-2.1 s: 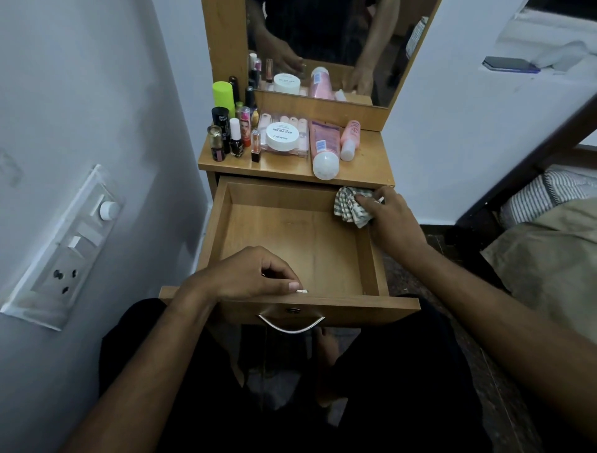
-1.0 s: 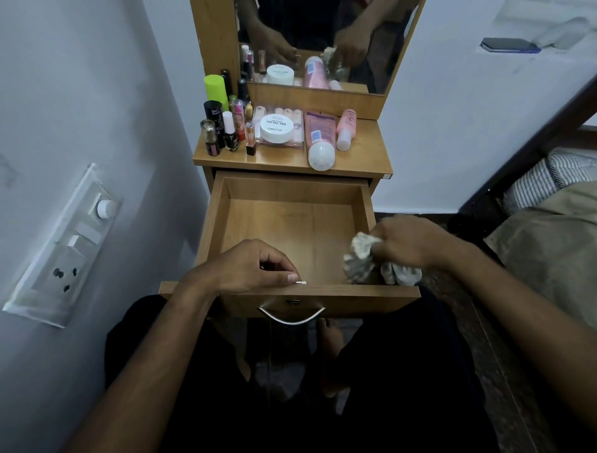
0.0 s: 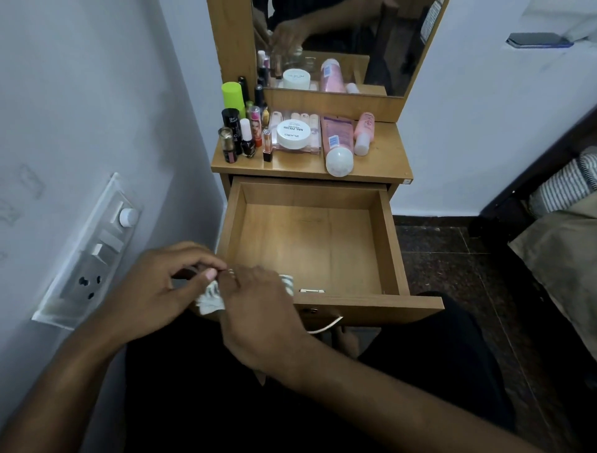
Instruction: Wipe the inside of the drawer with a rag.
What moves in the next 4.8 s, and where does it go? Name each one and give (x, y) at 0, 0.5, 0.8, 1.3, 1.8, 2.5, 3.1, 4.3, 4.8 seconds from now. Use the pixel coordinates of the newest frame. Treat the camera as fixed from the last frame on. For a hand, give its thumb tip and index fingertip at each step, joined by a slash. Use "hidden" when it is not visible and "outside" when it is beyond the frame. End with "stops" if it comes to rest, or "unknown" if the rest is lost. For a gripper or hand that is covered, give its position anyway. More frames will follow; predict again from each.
checkered rag: (212, 297) (198, 299) (200, 286) (224, 268) (219, 197) (247, 181) (294, 207) (369, 201) (369, 198)
left hand: (216, 270)/(228, 266) (206, 291)/(222, 268) (197, 270)/(207, 247) (205, 217)/(204, 207) (252, 236)/(232, 198) (279, 212)/(270, 169) (293, 210)/(296, 177) (366, 204)/(377, 182) (372, 206)/(376, 185)
right hand: (229, 308)/(229, 280) (210, 288)/(193, 263) (209, 277)/(190, 267) (225, 255)/(214, 245) (236, 211)/(220, 182) (274, 220)/(277, 181) (299, 211)/(296, 178) (378, 201)/(373, 189) (378, 199)/(380, 186)

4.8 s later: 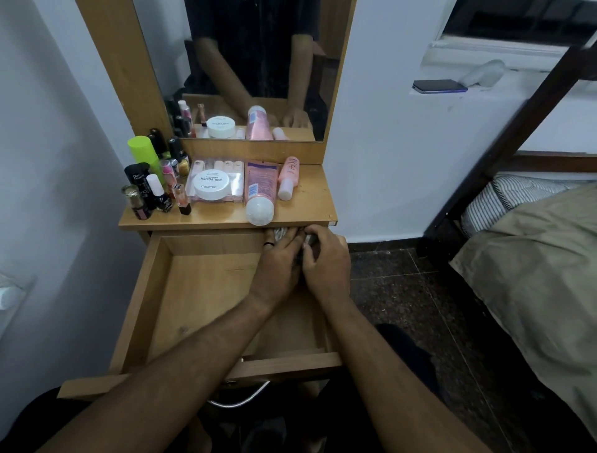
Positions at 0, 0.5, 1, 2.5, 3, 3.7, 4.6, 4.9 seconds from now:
checkered rag: (298, 243) (312, 258) (314, 327) (186, 323) (187, 289) (222, 259) (283, 251) (286, 263)
left hand: (302, 251)/(304, 229) (306, 264)/(321, 240) (322, 342)/(334, 310) (183, 313)/(195, 300) (184, 287)/(189, 272) (216, 285)/(226, 272) (272, 276)/(278, 272) (274, 288)/(276, 289)
right hand: (307, 244)/(308, 231) (323, 256)/(324, 237) (331, 321)/(327, 315) (189, 337)/(190, 307) (189, 301)/(187, 269) (223, 287)/(218, 257) (279, 270)/(279, 259) (283, 276)/(282, 265)

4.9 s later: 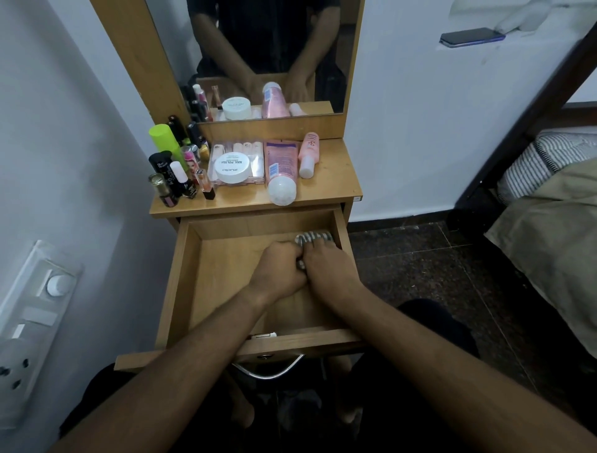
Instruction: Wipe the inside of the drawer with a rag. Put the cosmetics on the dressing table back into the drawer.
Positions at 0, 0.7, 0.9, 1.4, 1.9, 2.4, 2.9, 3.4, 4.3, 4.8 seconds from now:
checkered rag: (311, 242) (313, 314) (313, 306) (351, 198) (329, 140) (330, 160) (338, 164) stops
large pink tube with white cap: (282, 171) (282, 171) (282, 171) (282, 171) (282, 171) (282, 171) (277, 168) (274, 169) (314, 270) (309, 273)
left hand: (300, 268)/(302, 268) (313, 321)/(318, 319) (314, 308)/(317, 305) (314, 257)/(317, 238) (303, 257)/(310, 249) (303, 254)/(309, 250) (289, 230)/(289, 221) (272, 214)/(262, 188) (314, 262)/(304, 251) (314, 267)/(305, 255)
right hand: (309, 255)/(307, 244) (310, 311)/(322, 303) (310, 310)/(318, 307) (377, 194)/(351, 178) (338, 150)/(331, 129) (326, 191)/(326, 164) (274, 185)/(288, 175) (271, 179)/(289, 169) (309, 293)/(327, 254) (312, 296)/(325, 278)

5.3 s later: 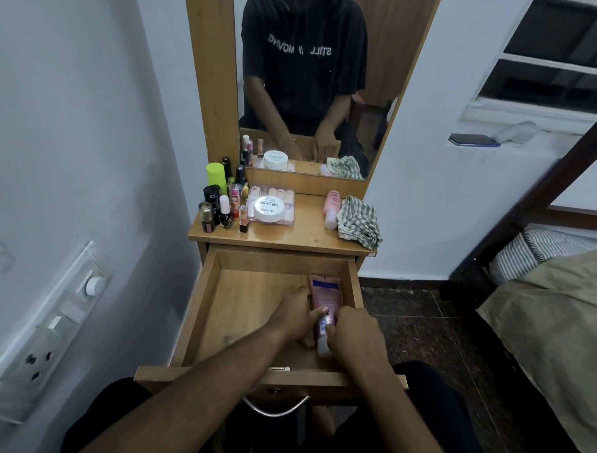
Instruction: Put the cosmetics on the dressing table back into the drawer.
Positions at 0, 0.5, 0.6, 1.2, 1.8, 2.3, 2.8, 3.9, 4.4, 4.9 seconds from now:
small pink bottle: (332, 208) (332, 208) (331, 205) (322, 186) (307, 319) (304, 356) (304, 358) (286, 348) stops
left hand: (326, 307)/(318, 297) (327, 304)/(324, 291) (327, 300)/(324, 284) (316, 292)/(316, 283) (295, 301)/(296, 286) (295, 357)/(297, 348) (299, 357)/(299, 350) (204, 215)/(184, 197) (212, 216)/(200, 206) (215, 216)/(203, 209)
right hand: (323, 327)/(335, 315) (325, 210)/(332, 208) (325, 200)/(330, 203) (323, 198)/(329, 196) (308, 332)/(300, 317) (304, 359)/(301, 346) (308, 354)/(305, 346) (231, 200)/(234, 193) (214, 191)/(199, 173) (214, 195)/(199, 185)

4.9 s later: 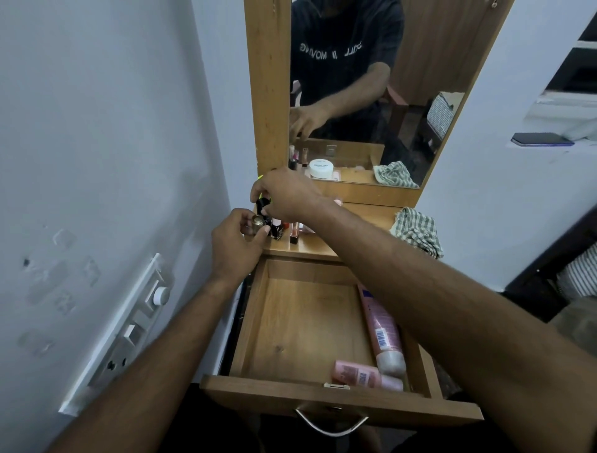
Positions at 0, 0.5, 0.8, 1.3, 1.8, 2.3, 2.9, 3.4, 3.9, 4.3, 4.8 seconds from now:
black cosmetic tube: (263, 206) (267, 219) (290, 273) (277, 274) (275, 266) stops
gold-capped nail polish: (258, 224) (240, 260) (249, 255) (264, 270) (268, 275) (269, 280) (268, 282) (270, 284) stops
slim peach lip gloss: (294, 233) (294, 233) (294, 233) (294, 233) (294, 233) (294, 233) (294, 233) (294, 233) (294, 233) (295, 220) (295, 232)
left hand: (267, 229)/(256, 221) (253, 266)/(241, 257) (262, 257)/(250, 248) (277, 276)/(268, 263) (279, 281)/(271, 268) (279, 283)/(267, 273) (280, 285)/(270, 273) (266, 272)/(267, 266) (277, 225)/(269, 215) (284, 219)/(277, 202) (278, 219)/(273, 210)
right hand: (267, 208)/(253, 198) (273, 215)/(270, 197) (292, 273)/(291, 255) (278, 278)/(270, 262) (285, 281)/(282, 258) (291, 280)/(290, 259) (290, 286)/(287, 274) (289, 268)/(288, 264) (305, 235)/(308, 233) (292, 220)/(297, 204) (293, 228)/(298, 213)

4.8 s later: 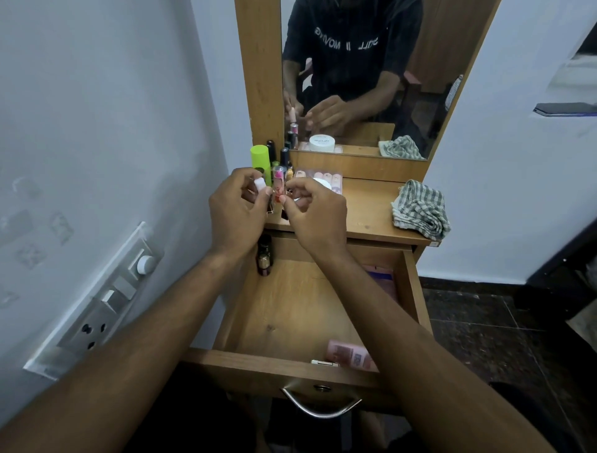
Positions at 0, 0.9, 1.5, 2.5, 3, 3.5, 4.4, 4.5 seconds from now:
dark nail polish with white cap: (262, 190) (265, 265) (259, 269) stops
slim peach lip gloss: (286, 204) (281, 257) (282, 259) (277, 262) (277, 258) stops
pink and red lip balm: (279, 183) (279, 183) (279, 183) (279, 183) (279, 183) (279, 186) (291, 272) (287, 270)
mauve nail polish with black cap: (260, 184) (260, 184) (260, 184) (260, 184) (260, 184) (259, 182) (255, 199) (260, 215)
left hand: (268, 188)/(262, 178) (271, 268)/(268, 258) (264, 270)/(260, 260) (270, 271)/(252, 257) (256, 181)/(243, 167) (259, 178)/(259, 168) (257, 199)/(256, 189) (262, 215)/(261, 205)
right hand: (283, 197)/(290, 182) (281, 258)/(280, 243) (287, 264)/(289, 251) (276, 271)/(291, 268) (283, 189)/(288, 181) (275, 172)/(273, 161) (294, 263)/(295, 250) (290, 262)/(290, 249)

